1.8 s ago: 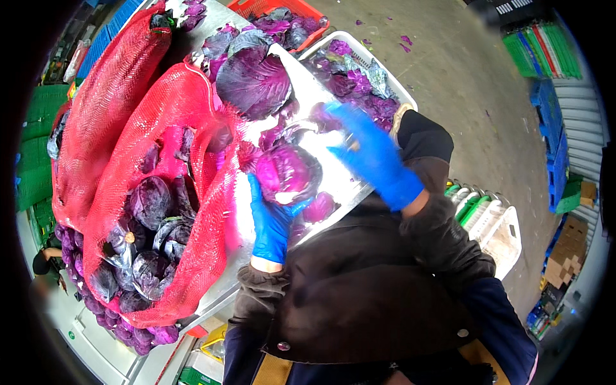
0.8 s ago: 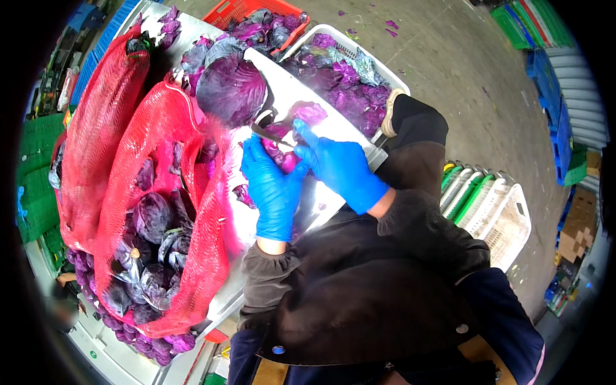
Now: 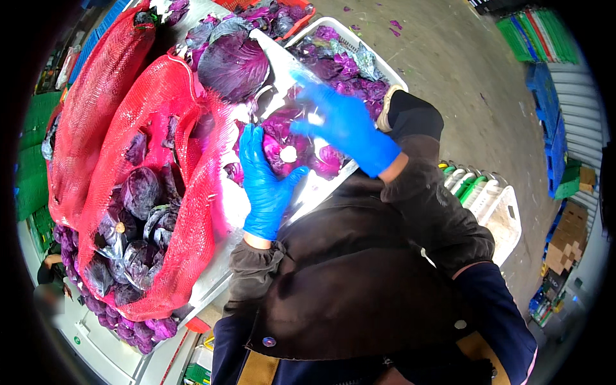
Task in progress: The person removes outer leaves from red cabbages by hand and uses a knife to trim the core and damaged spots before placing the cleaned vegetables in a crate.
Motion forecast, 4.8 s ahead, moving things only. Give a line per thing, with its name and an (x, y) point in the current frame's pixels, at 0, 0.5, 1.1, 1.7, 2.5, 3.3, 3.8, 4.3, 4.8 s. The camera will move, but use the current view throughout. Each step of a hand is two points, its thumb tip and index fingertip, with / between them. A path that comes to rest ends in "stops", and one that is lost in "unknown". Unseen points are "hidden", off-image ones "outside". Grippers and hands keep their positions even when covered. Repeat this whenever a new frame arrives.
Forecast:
red cabbage head: (286, 144) (287, 146) (283, 148) (276, 154) (264, 161) (258, 160) (257, 161) (261, 166) (266, 145)
small curved knife: (289, 108) (267, 96) (293, 125) (280, 98) (236, 156) (250, 139) (281, 136) (269, 108) (267, 135)
left hand: (305, 169)/(259, 128) (306, 169)/(263, 123) (308, 156)/(259, 123) (298, 170)/(256, 131) (284, 177)/(252, 139) (266, 169)/(238, 139) (261, 172)/(234, 140) (265, 187)/(240, 143) (249, 169)/(261, 154)
right hand: (296, 123)/(303, 75) (280, 104)/(284, 96) (307, 149)/(299, 120) (296, 121)/(296, 108) (266, 159)/(248, 137) (278, 163)/(274, 140) (298, 159)/(295, 144) (286, 133)/(294, 119) (278, 168)/(278, 108)

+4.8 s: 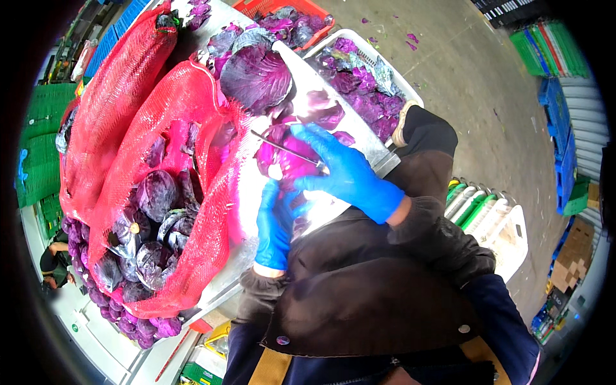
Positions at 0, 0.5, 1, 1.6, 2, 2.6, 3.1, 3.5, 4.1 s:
red cabbage head: (287, 160) (297, 147) (268, 166) (300, 146) (302, 159) (291, 155) (302, 159) (303, 162) (275, 169)
small curved knife: (289, 151) (319, 129) (331, 131) (297, 135) (294, 139) (290, 145) (272, 132) (258, 122) (272, 160)
left hand: (269, 182)/(280, 167) (304, 176)/(268, 132) (280, 184)/(241, 153) (323, 154)/(274, 124) (324, 169)/(271, 139) (316, 161)/(265, 135) (325, 174)/(271, 140) (326, 184)/(279, 141) (298, 186)/(256, 152)
right hand: (298, 184)/(300, 125) (315, 150)/(319, 118) (320, 138)/(320, 124) (323, 158)/(322, 123) (323, 115)/(334, 121) (312, 164)/(312, 127) (318, 122)/(319, 110) (286, 127)/(282, 112) (296, 183)/(290, 157)

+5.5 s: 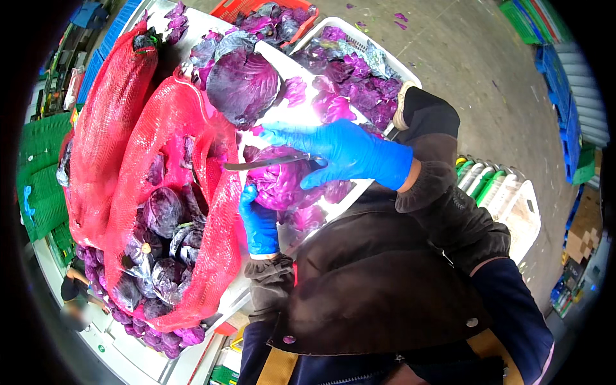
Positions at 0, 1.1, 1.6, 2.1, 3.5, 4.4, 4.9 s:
red cabbage head: (280, 178) (262, 189) (270, 180) (279, 166) (295, 151) (307, 157) (304, 176)
small curved knife: (269, 162) (255, 176) (281, 165) (322, 153) (285, 145) hidden hidden
left hand: (249, 189)/(258, 164) (223, 197)/(246, 167) (235, 188)/(255, 164) (239, 212)/(245, 173) (325, 157)/(276, 135) (327, 166)/(272, 145) (326, 195)/(274, 151)
right hand: (308, 186)/(266, 138) (292, 201)/(266, 145) (310, 194)/(304, 159) (306, 189)/(287, 118) (310, 155)/(308, 129) (314, 117)/(327, 116) (322, 141)/(325, 98)

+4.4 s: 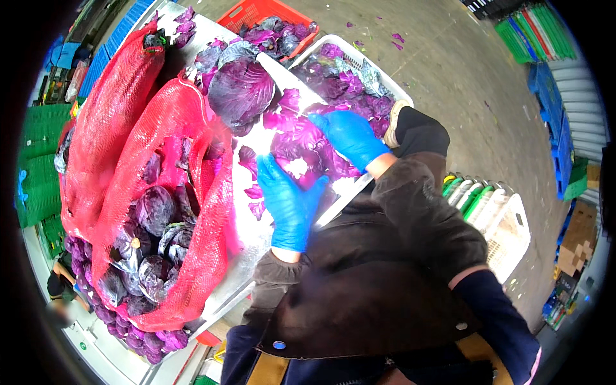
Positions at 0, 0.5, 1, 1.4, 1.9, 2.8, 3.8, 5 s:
red cabbage head: (296, 166) (293, 183) (299, 185) (299, 194) (283, 201) (253, 194) (274, 193) (270, 189)
small curved knife: hidden hidden (269, 124) (293, 149) (281, 138) (274, 154) (317, 149) (322, 187)
left hand: (316, 176)/(264, 153) (314, 203)/(265, 158) (316, 209)/(278, 166) (316, 217)/(285, 180) (298, 245)/(255, 174) (274, 206)/(242, 177) (263, 201)/(253, 181) (257, 206)/(246, 179)
right hand: (305, 128)/(317, 128) (311, 150)/(316, 110) (288, 143)/(278, 119) (297, 158)/(295, 137) (288, 163)/(286, 147) (288, 189)/(289, 175) (296, 169)/(286, 124) (308, 194)/(313, 188)

